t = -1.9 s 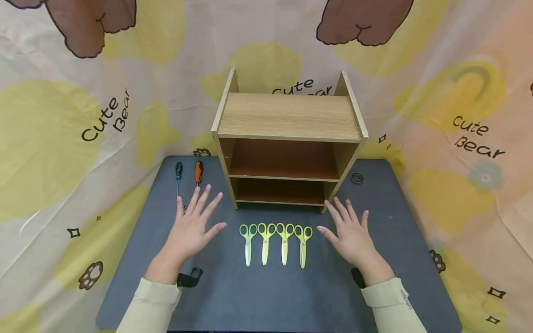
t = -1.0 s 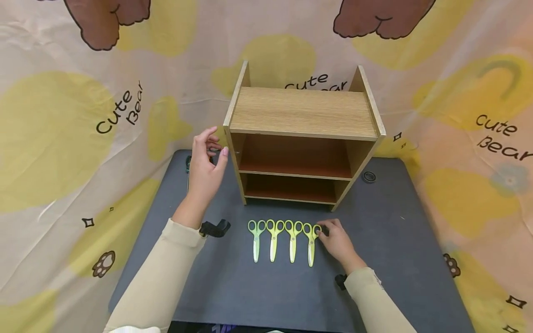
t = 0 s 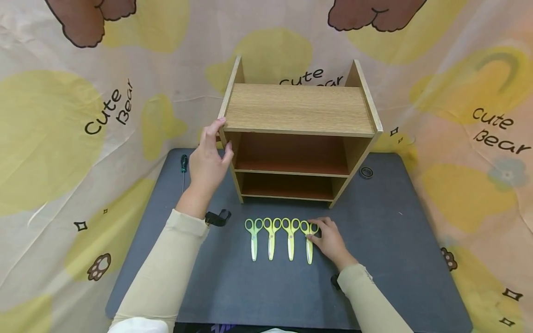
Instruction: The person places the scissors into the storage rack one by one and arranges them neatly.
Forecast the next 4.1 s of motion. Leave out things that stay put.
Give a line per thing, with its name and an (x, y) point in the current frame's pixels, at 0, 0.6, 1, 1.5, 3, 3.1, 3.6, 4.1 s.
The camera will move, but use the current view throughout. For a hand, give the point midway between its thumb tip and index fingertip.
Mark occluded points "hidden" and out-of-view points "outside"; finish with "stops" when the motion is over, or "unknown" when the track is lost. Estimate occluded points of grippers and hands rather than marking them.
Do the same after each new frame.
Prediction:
yellow scissors: (309, 240) (311, 241) (314, 241) (316, 242) (325, 199) (327, 195) (346, 185) (352, 165)
right hand: (305, 230) (307, 230) (309, 230) (311, 231) (324, 196) (326, 193) (335, 186) (347, 175)

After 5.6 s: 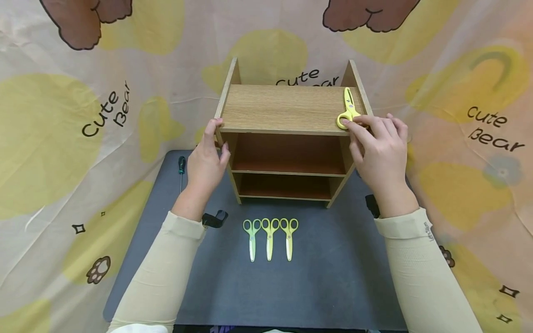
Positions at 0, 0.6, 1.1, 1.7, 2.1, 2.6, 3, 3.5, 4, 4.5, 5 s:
yellow scissors: (289, 237) (289, 237) (289, 237) (289, 237) (289, 237) (289, 237) (287, 236) (290, 240) (293, 241) (296, 244) (301, 241)
right hand: (347, 125) (354, 124) (353, 163) (316, 195) (304, 207) (290, 220) (284, 227) (284, 229) (285, 230) (290, 231) (293, 229)

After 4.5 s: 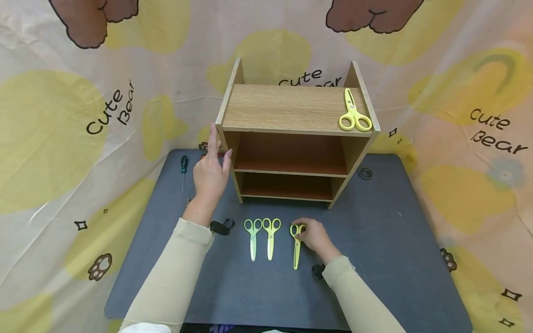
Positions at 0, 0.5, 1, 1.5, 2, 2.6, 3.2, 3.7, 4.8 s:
yellow scissors: (297, 243) (301, 240) (298, 224) (297, 208) (299, 196) (305, 183) (320, 157) (314, 130) (316, 109)
right hand: (291, 231) (294, 229) (294, 219) (297, 203) (300, 200) (308, 196) (321, 174) (312, 141) (315, 125)

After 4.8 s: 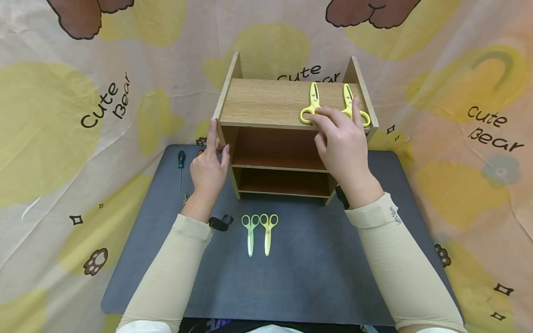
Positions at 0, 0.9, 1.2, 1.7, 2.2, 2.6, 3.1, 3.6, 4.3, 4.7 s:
right hand: (314, 121) (319, 130) (305, 160) (291, 189) (278, 206) (269, 220) (266, 226) (265, 224) (270, 225) (271, 222)

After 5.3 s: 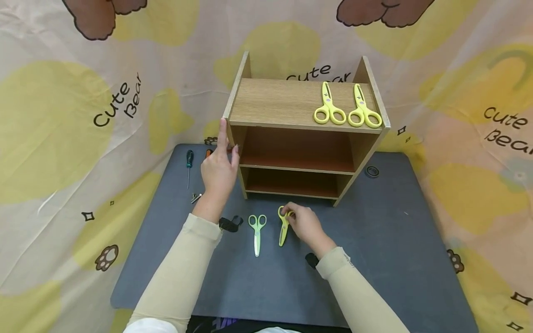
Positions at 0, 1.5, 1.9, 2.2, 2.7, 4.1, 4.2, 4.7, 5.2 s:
yellow scissors: (285, 226) (295, 178) (291, 159) (287, 141) (287, 117) (296, 104) stops
right hand: (281, 216) (295, 183) (290, 178) (282, 158) (281, 128) (294, 116) (294, 117) (284, 155) (275, 180)

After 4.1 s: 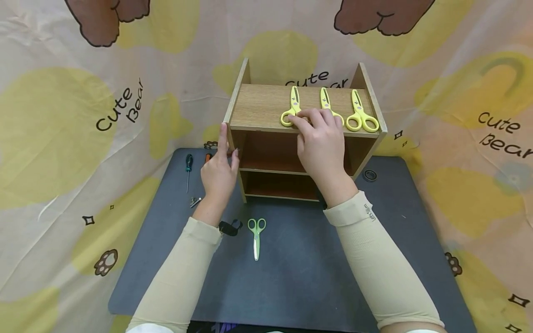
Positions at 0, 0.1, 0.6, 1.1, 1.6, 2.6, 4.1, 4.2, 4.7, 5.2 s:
light green scissors: (257, 236) (257, 236) (257, 236) (257, 236) (257, 236) (257, 235) (254, 230) (254, 230) (265, 210) (277, 194)
right hand: (293, 120) (293, 121) (283, 158) (275, 183) (266, 198) (255, 226) (254, 229) (254, 228) (262, 206) (273, 194)

